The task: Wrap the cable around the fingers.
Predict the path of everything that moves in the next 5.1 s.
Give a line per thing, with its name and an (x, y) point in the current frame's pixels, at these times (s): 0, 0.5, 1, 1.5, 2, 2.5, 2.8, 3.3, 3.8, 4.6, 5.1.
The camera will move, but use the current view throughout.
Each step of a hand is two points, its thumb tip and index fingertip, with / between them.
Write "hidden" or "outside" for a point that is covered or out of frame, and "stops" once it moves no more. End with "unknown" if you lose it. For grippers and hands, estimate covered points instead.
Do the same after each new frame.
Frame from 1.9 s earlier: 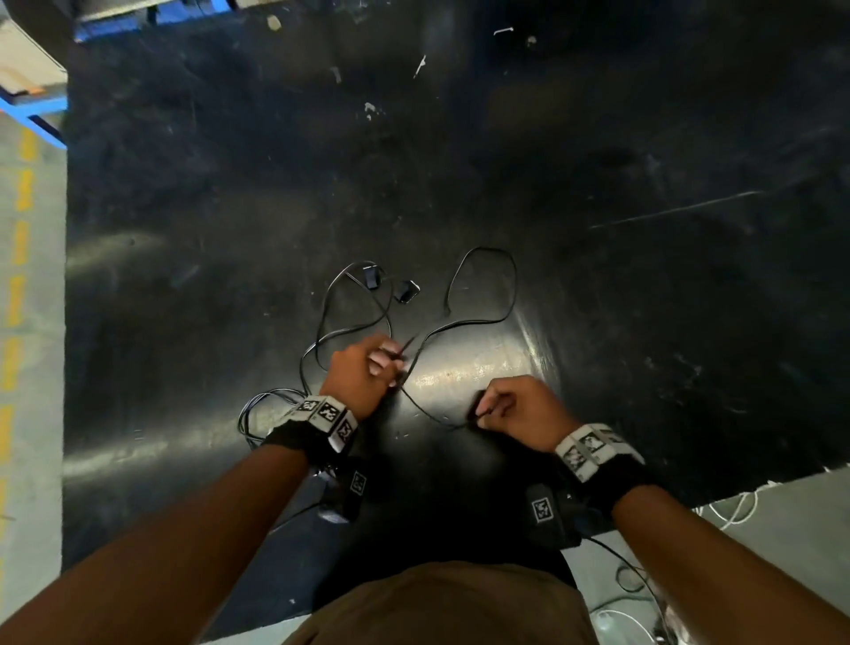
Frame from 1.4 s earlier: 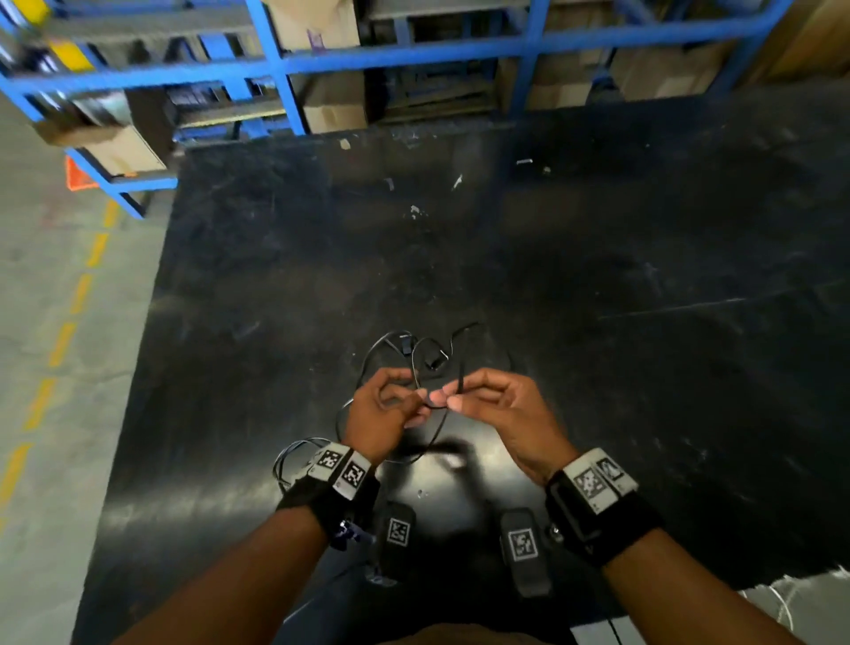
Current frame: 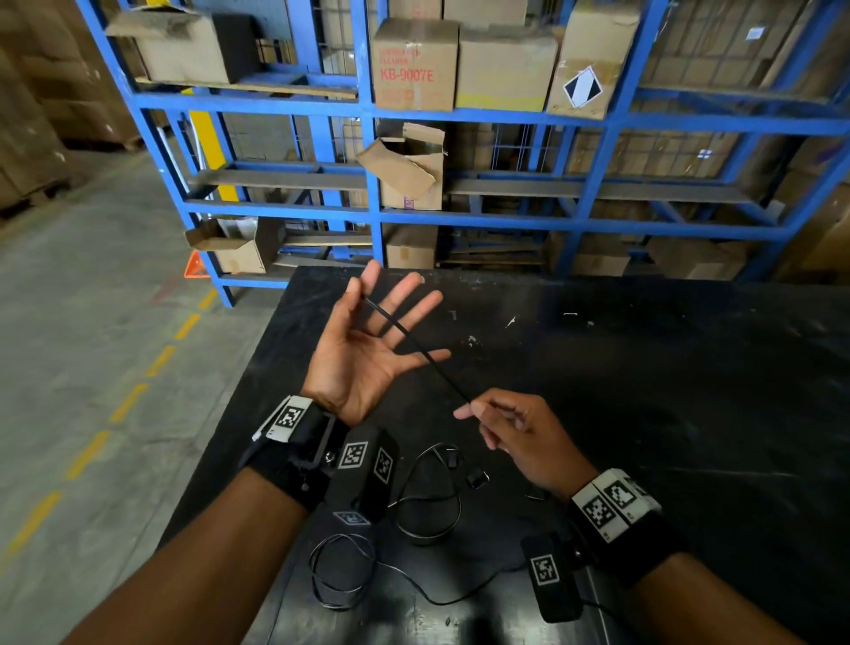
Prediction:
black cable: (418, 352) (404, 354) (438, 382) (383, 292) (430, 371) (389, 326) (362, 279) (423, 391) (391, 340) (420, 407) (388, 363)
left hand: (358, 286)/(384, 267) (375, 286)/(416, 272) (439, 339)/(468, 338) (340, 232)/(375, 211) (426, 331)/(464, 328) (368, 279)/(400, 267) (321, 234)/(363, 214) (424, 351)/(461, 354) (374, 295)/(405, 284) (427, 370)/(464, 380) (379, 324)/(412, 318)
right hand: (478, 404)/(459, 414) (506, 384)/(495, 403) (463, 318)/(457, 326) (458, 393)/(437, 404) (456, 304)/(463, 319) (434, 338)/(415, 343) (445, 392)/(426, 403) (435, 319)/(445, 341) (432, 346)/(414, 345) (449, 334)/(446, 330) (439, 332)/(433, 326)

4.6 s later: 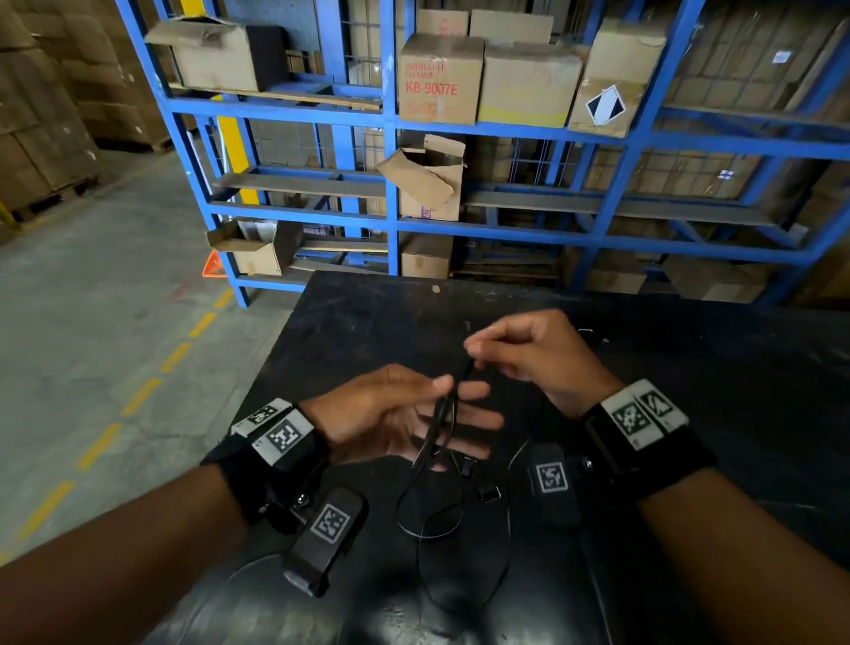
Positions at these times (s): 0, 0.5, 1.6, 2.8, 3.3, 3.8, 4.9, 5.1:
black cable: (442, 419) (411, 373) (434, 454) (397, 324) (425, 429) (399, 343) (406, 367) (399, 335)
left hand: (454, 383)/(489, 395) (403, 334)/(436, 329) (453, 414)/(484, 425) (370, 276)/(414, 262) (433, 386)/(468, 392) (373, 302)/(404, 290) (406, 332)/(432, 335) (396, 298)/(421, 302)
right hand: (472, 348)/(469, 343) (465, 345)/(459, 339) (455, 359)/(464, 348) (461, 426)/(450, 427) (445, 350)/(448, 338) (428, 361)/(423, 348) (415, 305)/(423, 303) (431, 292)/(422, 288)

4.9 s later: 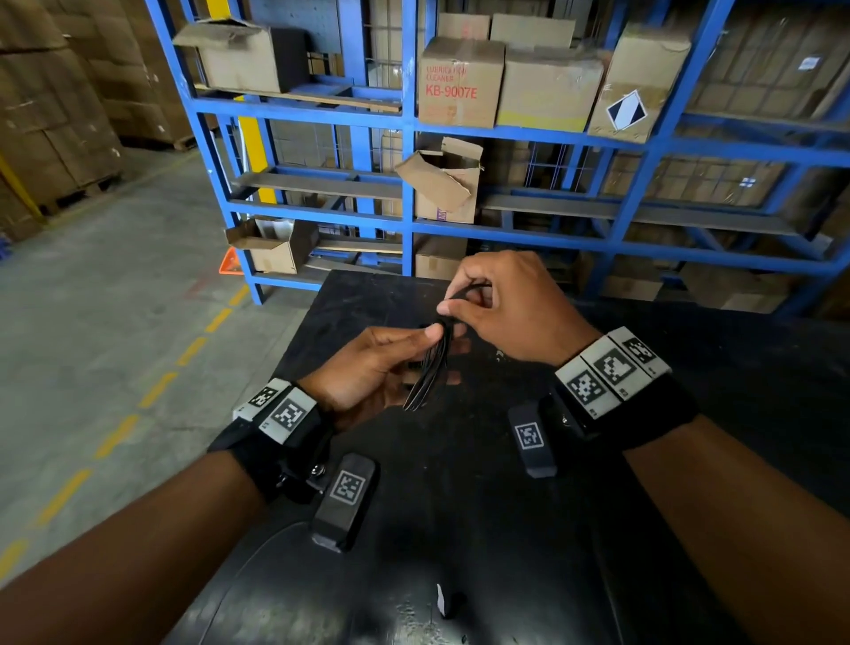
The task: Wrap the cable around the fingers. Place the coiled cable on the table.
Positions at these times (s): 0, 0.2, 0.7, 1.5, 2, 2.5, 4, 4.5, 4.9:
black cable: (430, 366) (424, 334) (396, 259) (422, 306) (427, 335) (443, 358) (459, 414) (456, 444) (433, 504)
left hand: (432, 330)/(456, 335) (421, 297)/(445, 302) (362, 215)/(401, 198) (398, 266)/(430, 256) (420, 284)/(462, 287) (460, 327)/(451, 372) (448, 355)/(463, 354) (447, 405)/(459, 399) (427, 467)/(438, 466)
right hand: (441, 304)/(449, 303) (457, 292)/(448, 287) (474, 350)/(462, 346) (461, 310)/(452, 299) (484, 372)/(481, 371) (466, 310)/(460, 311) (468, 391)/(472, 371) (474, 422)/(479, 403) (452, 487)/(456, 470)

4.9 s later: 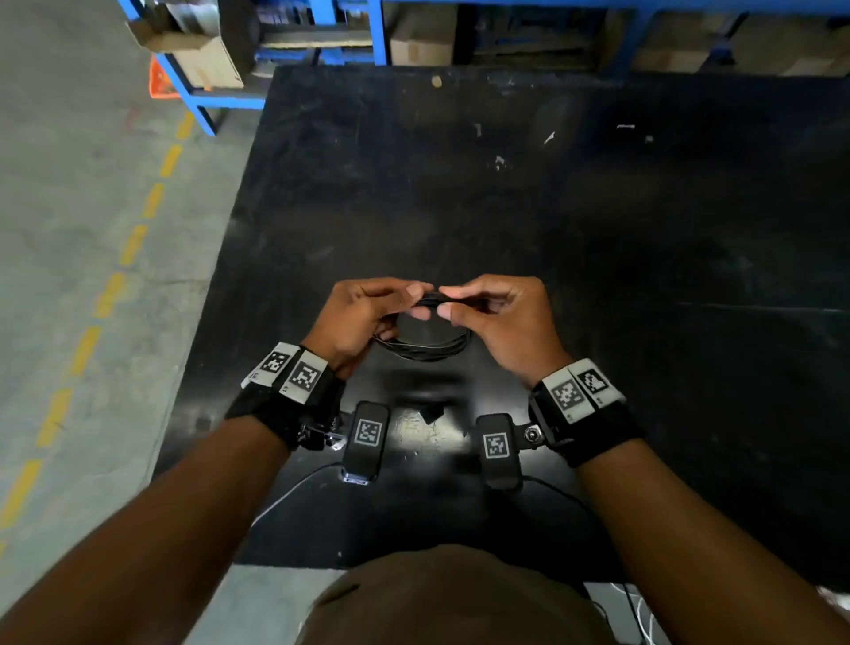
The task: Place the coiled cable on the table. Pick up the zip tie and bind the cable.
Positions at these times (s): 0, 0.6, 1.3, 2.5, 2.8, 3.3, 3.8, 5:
black cable: (424, 328) (379, 345) (392, 261) (442, 219) (428, 212) (428, 223) (435, 248) (418, 192)
black strap tie: (432, 412) (432, 412) (450, 275) (451, 177) (444, 165) (444, 168) (455, 210) (355, 170)
left hand: (414, 291)/(427, 289) (362, 314)/(372, 312) (378, 236)/(384, 228) (437, 196)/(443, 184) (420, 182)/(430, 175) (420, 181)/(434, 185) (435, 216)/(446, 220) (359, 202)/(388, 189)
right hand: (444, 309)/(447, 291) (449, 404)/(440, 378) (463, 290)/(472, 279) (455, 222)/(478, 205) (450, 205)/(454, 201) (463, 213)/(457, 194) (461, 223)/(471, 206) (426, 218)/(425, 219)

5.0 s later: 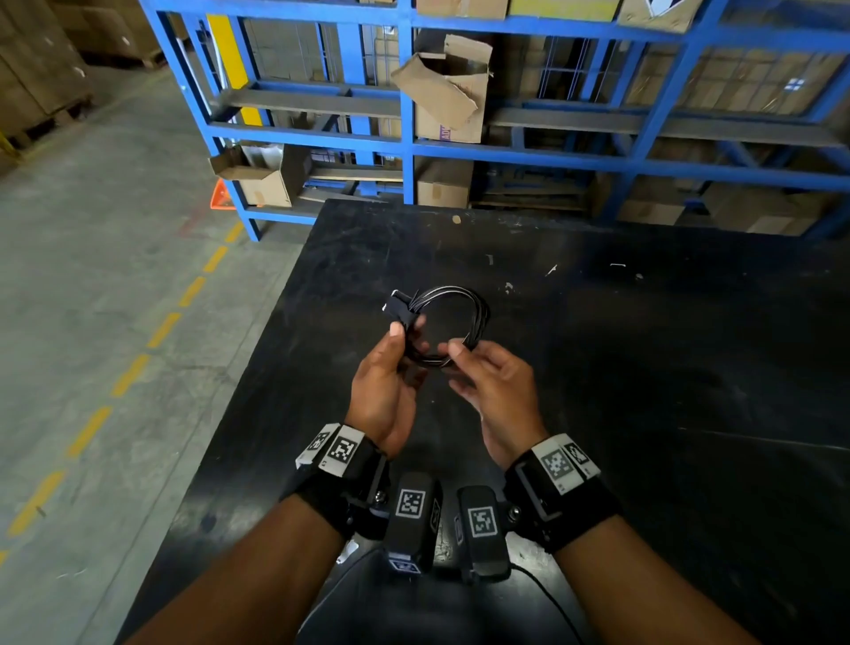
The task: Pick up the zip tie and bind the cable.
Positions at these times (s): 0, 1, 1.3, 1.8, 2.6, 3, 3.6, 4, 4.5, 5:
black cable: (448, 324) (353, 448) (254, 494) (237, 548) (381, 414) (440, 379) (464, 372) (470, 379) (463, 371) (462, 378)
black strap tie: (400, 307) (354, 488) (268, 530) (254, 583) (376, 444) (420, 404) (433, 400) (441, 397) (452, 393) (449, 397)
black strap tie: hidden hidden (333, 549) (333, 541) (402, 431) (452, 400) (477, 390) (477, 349) (468, 337) (480, 356)
left hand: (398, 329)/(423, 321) (333, 411)/(346, 406) (226, 466)/(239, 457) (202, 523)/(216, 510) (333, 387)/(361, 383) (400, 352)/(424, 346) (448, 366)/(465, 349) (451, 369)/(442, 325) (436, 351)/(459, 343) (446, 355)/(467, 351)
right hand: (453, 346)/(451, 346) (364, 424)/(379, 406) (367, 522)/(370, 516) (330, 551)/(344, 541) (412, 455)/(416, 452) (467, 394)/(457, 414) (474, 382)/(482, 376) (486, 378)/(506, 367) (474, 383)/(486, 369) (489, 372)/(494, 368)

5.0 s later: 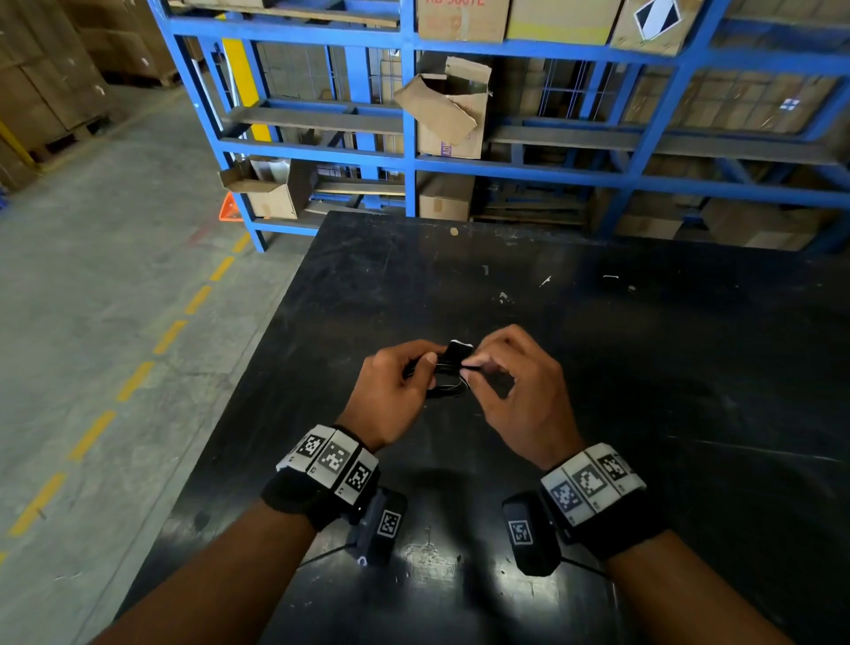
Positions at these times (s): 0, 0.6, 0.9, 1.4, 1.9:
black cable: (442, 376) (458, 394) (458, 390) (473, 399) (461, 478)
black strap tie: (430, 394) (426, 399) (425, 401) (431, 398) (432, 472)
black strap tie: (457, 354) (478, 373) (500, 378) (515, 402) (492, 481)
left hand: (428, 355)/(448, 352) (451, 367)/(466, 375) (453, 364)/(455, 360) (431, 401)/(434, 398) (429, 480)/(428, 476)
right hand: (468, 370)/(472, 367) (478, 388)/(480, 367) (497, 389)/(497, 377) (511, 410)/(513, 401) (489, 489)/(493, 483)

